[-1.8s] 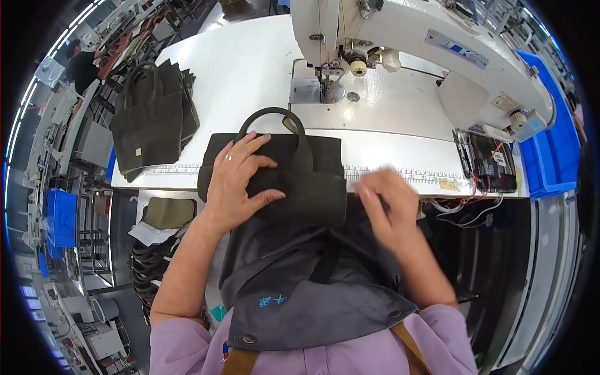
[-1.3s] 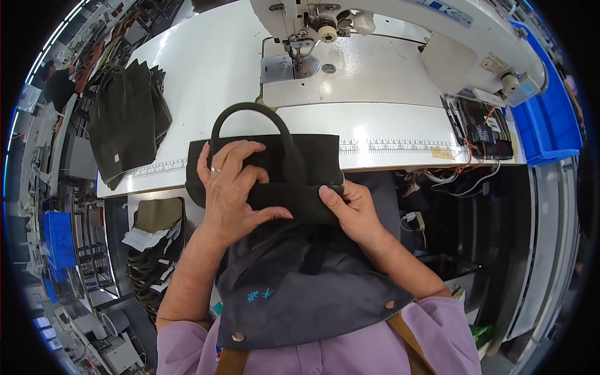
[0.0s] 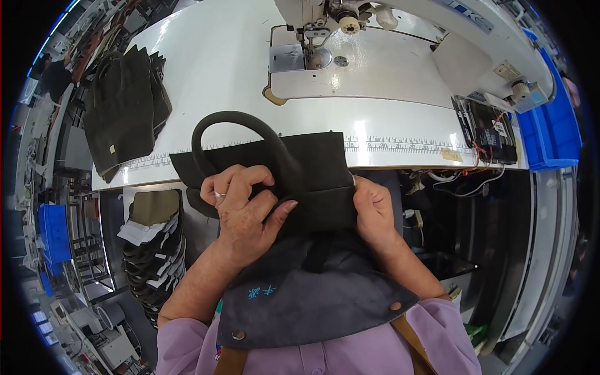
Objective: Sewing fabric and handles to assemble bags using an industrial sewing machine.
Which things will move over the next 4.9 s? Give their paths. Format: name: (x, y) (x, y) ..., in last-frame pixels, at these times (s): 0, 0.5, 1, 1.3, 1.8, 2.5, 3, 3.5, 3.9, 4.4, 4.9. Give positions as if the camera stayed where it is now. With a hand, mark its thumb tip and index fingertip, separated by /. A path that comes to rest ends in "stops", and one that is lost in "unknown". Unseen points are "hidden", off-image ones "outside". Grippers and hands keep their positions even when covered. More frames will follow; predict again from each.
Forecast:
dark olive bag panel with handle: (272, 186) (289, 183) (283, 186) (277, 182) (288, 183) (200, 212) (145, 222) (130, 209) (153, 213) stops
dark olive bag panel with handle: (119, 127) (119, 127) (119, 127) (119, 127) (119, 127) (119, 127) (119, 127) (119, 127) (119, 127) (119, 127) (141, 117)
left hand: (291, 207)/(270, 211) (307, 208)/(285, 203) (293, 206)/(270, 210) (292, 208)/(276, 206) (237, 195)/(187, 172) (153, 233)/(145, 224) (117, 240)/(125, 242) (109, 224)/(116, 222) (127, 231)/(128, 228) (103, 143)/(93, 138) (141, 73)/(116, 65)
right hand: (338, 191)/(333, 197) (348, 184)/(338, 186) (335, 185)/(327, 188) (316, 197)/(313, 189) (337, 180)/(328, 182) (303, 200)/(295, 180) (298, 214)/(292, 211) (293, 221)/(290, 222) (299, 214)/(297, 219) (315, 209)/(307, 206) (270, 203)/(267, 194)

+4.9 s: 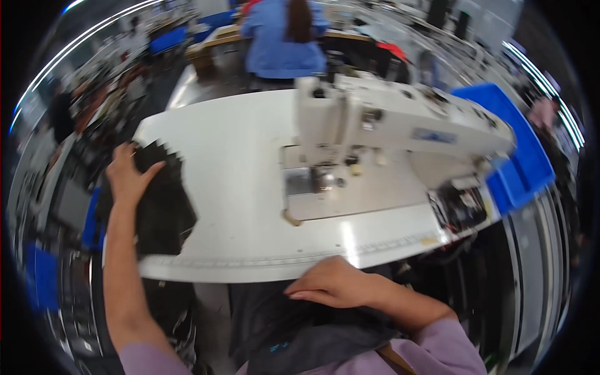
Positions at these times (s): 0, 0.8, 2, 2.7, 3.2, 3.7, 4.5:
dark olive bag panel with handle: (157, 208) (140, 199) (281, 251) (323, 251) (280, 251) (281, 243) (288, 260)
left hand: (158, 163)/(134, 147) (123, 166)/(126, 165) (349, 303)/(344, 292) (347, 206)/(323, 194) (310, 205)/(293, 189) (294, 243)/(265, 229) (287, 206)/(276, 208)
right hand: (296, 299)/(292, 292) (168, 205)/(165, 201) (310, 209)/(313, 206) (349, 194)/(352, 193) (333, 204)/(333, 195) (316, 196)/(308, 183) (411, 227)/(423, 216)

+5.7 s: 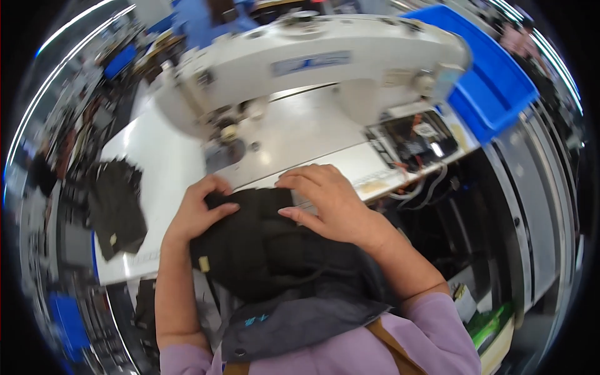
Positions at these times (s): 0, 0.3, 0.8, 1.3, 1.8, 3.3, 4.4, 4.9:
dark olive bag panel with handle: (251, 242) (243, 254) (231, 255) (240, 254) (237, 263) (227, 261) (222, 257) (232, 261)
left hand: (234, 209)/(224, 197) (220, 216)/(215, 218) (235, 248)/(226, 234) (231, 217)/(225, 215) (242, 242)/(224, 237) (218, 232)/(209, 230) (214, 227)/(209, 220) (223, 221)/(218, 214)
right hand: (288, 214)/(286, 186) (249, 230)/(239, 194) (253, 239)/(243, 227) (236, 206)/(247, 207) (253, 235)/(253, 222) (242, 222)/(243, 215) (237, 221)/(241, 214) (245, 217)/(246, 209)

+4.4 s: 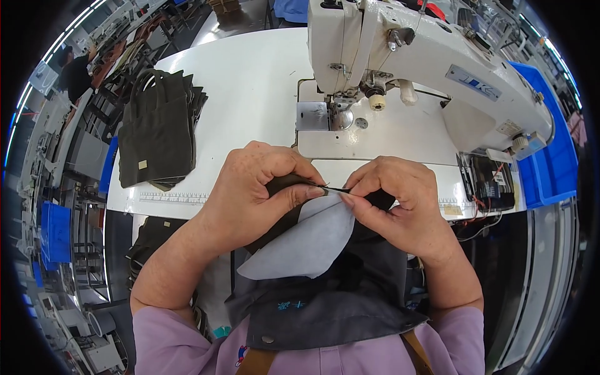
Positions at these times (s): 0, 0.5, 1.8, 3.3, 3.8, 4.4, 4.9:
dark olive bag panel with handle: (314, 234) (325, 242) (331, 198) (332, 198) (331, 194) (328, 194) (326, 193)
left hand: (315, 196)/(312, 185) (334, 194)/(329, 183) (322, 119)/(320, 117) (329, 150)/(332, 141) (325, 142)/(331, 132) (323, 137)/(328, 130) (322, 133)/(328, 125)
right hand: (348, 199)/(362, 193) (364, 199)/(368, 190) (351, 129)/(344, 122) (349, 132)/(343, 127) (349, 129)/(344, 123) (350, 128)/(344, 120) (352, 127)/(357, 117)

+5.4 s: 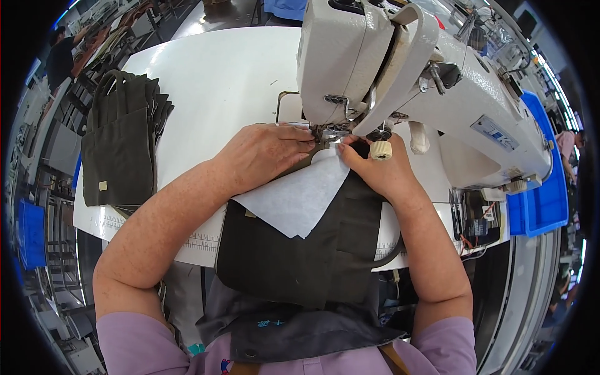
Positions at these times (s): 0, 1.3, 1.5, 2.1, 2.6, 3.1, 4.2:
dark olive bag panel with handle: (300, 225) (250, 155) (248, 154) (245, 146) (248, 143) (245, 142) (249, 148)
left hand: (303, 156)/(309, 147) (299, 182)/(306, 153) (296, 180)/(305, 152) (289, 163)/(303, 144) (287, 160)/(298, 133) (276, 138)/(296, 125) (302, 163)/(308, 154)
right hand: (340, 148)/(349, 137) (330, 183)/(329, 160) (330, 182)/(328, 157) (325, 176)/(327, 151) (322, 176)/(325, 157) (319, 177)/(323, 158) (318, 178)/(327, 156)

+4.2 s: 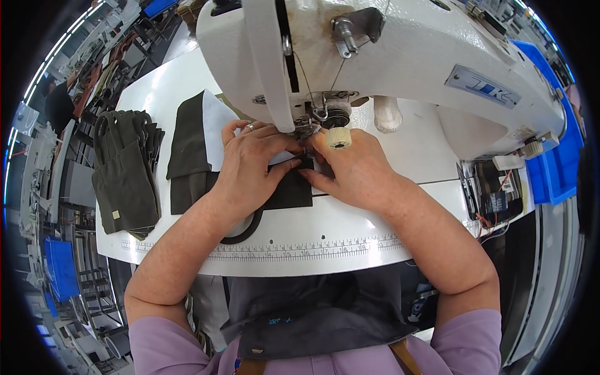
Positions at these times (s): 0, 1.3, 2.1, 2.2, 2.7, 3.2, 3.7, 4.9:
dark olive bag panel with handle: (234, 157) (233, 160) (229, 146) (229, 145) (229, 144) (230, 144) (229, 146) (244, 233)
left hand: (290, 162)/(294, 152) (289, 168)/(296, 162) (289, 152)/(293, 148) (289, 151)/(293, 147) (289, 147)/(292, 145) (289, 149)/(291, 147) (289, 156)/(290, 151) (232, 227)/(236, 224)
right hand: (309, 174)/(314, 151) (322, 170)/(322, 164) (325, 156)/(315, 145) (325, 155)/(321, 145) (342, 115)/(342, 124) (348, 102)/(340, 114) (343, 107)/(337, 124) (278, 234)/(270, 191)

